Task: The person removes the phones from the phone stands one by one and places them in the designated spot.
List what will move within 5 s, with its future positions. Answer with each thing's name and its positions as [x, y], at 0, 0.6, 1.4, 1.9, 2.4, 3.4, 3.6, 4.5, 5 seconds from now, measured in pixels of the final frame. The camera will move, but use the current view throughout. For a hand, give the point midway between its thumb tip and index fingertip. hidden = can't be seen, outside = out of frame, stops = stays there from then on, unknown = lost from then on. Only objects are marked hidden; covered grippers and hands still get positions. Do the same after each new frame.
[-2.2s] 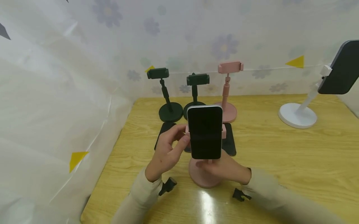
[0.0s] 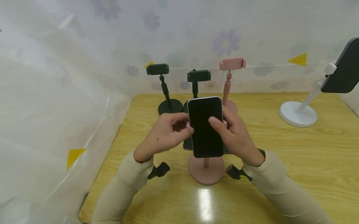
silver-edged smartphone: [206, 128] [208, 128] [208, 129] [209, 130] [210, 130] [211, 134] stops
pink phone stand: [206, 161] [206, 161] [208, 162] [207, 162] [206, 162] [207, 168] stops
right hand: [209, 114] [207, 113] [208, 115] [210, 116] [210, 118] [214, 121] stops

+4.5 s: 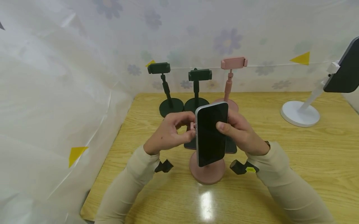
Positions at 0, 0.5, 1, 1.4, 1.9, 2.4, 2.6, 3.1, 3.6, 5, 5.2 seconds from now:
silver-edged smartphone: [211, 133] [212, 135] [212, 133] [219, 136] [242, 135] [239, 142] [236, 146] [221, 150] [187, 136] [184, 128] [184, 128]
pink phone stand: [208, 167] [209, 169] [208, 166] [211, 164] [212, 152] [212, 152] [212, 152] [212, 152] [212, 152] [216, 147] [232, 134]
left hand: [197, 131] [198, 131] [201, 130] [205, 130] [199, 122] [199, 140] [212, 149] [216, 156] [187, 145] [184, 135] [184, 135]
right hand: [215, 120] [214, 121] [214, 120] [223, 128] [247, 127] [243, 131] [240, 137] [250, 138] [234, 127] [213, 146] [229, 132]

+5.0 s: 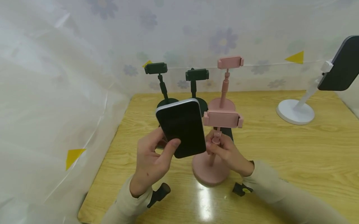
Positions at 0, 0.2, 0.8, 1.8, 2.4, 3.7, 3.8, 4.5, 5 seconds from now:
silver-edged smartphone: [182, 128] [181, 129] [186, 132] [190, 133] [189, 133] [197, 134] [198, 135] [214, 142] [221, 144]
pink phone stand: [215, 146] [230, 133] [271, 104] [264, 91] [261, 90] stops
left hand: [183, 135] [183, 135] [187, 136] [189, 138] [189, 140] [194, 141] [195, 140] [208, 146] [203, 143]
right hand: [211, 146] [227, 131] [268, 96] [261, 82] [259, 81] [256, 101] [247, 110] [212, 144] [223, 145]

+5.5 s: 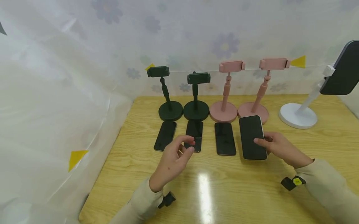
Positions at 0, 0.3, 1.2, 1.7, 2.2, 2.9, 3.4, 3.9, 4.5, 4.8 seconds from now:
silver-edged smartphone: [252, 138] [258, 140] stops
blue-edged smartphone: [343, 69] [343, 69] [343, 69] [343, 69] [343, 69] [343, 69] [343, 69] [343, 69] [337, 78] [342, 81]
left hand: [196, 144] [195, 144] [197, 148] [195, 149] [193, 150] [194, 151] [193, 151] [191, 151] [193, 156] [193, 157]
right hand: [257, 142] [260, 143] [266, 145] [266, 146] [266, 143] [296, 113] [312, 94] [312, 81] [315, 82] [319, 82]

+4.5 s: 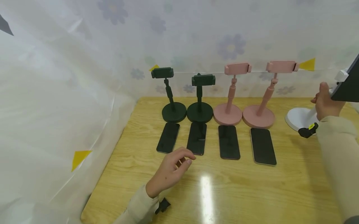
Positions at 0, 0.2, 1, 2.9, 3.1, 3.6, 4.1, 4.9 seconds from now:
white phone stand: [316, 108] [321, 108] [313, 112] [220, 188] [220, 189] [220, 181] [226, 183] [225, 184]
blue-edged smartphone: [350, 82] [355, 85] outside [232, 157] [232, 160] [229, 151] [231, 152] [236, 153]
left hand: [196, 160] [197, 161] [201, 161] [200, 152] [201, 152] [207, 154] [214, 155] [218, 153]
right hand: [324, 86] [329, 86] [314, 91] [234, 186] [239, 189] [227, 168] [243, 148] [254, 140]

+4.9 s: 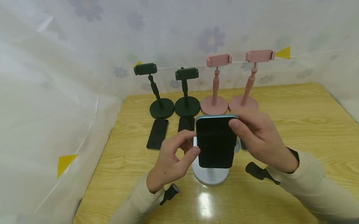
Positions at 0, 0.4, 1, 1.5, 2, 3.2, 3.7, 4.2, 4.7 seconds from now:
right hand: [233, 127] [235, 122] [234, 123] [221, 129] [221, 127] [221, 130] [221, 131] stops

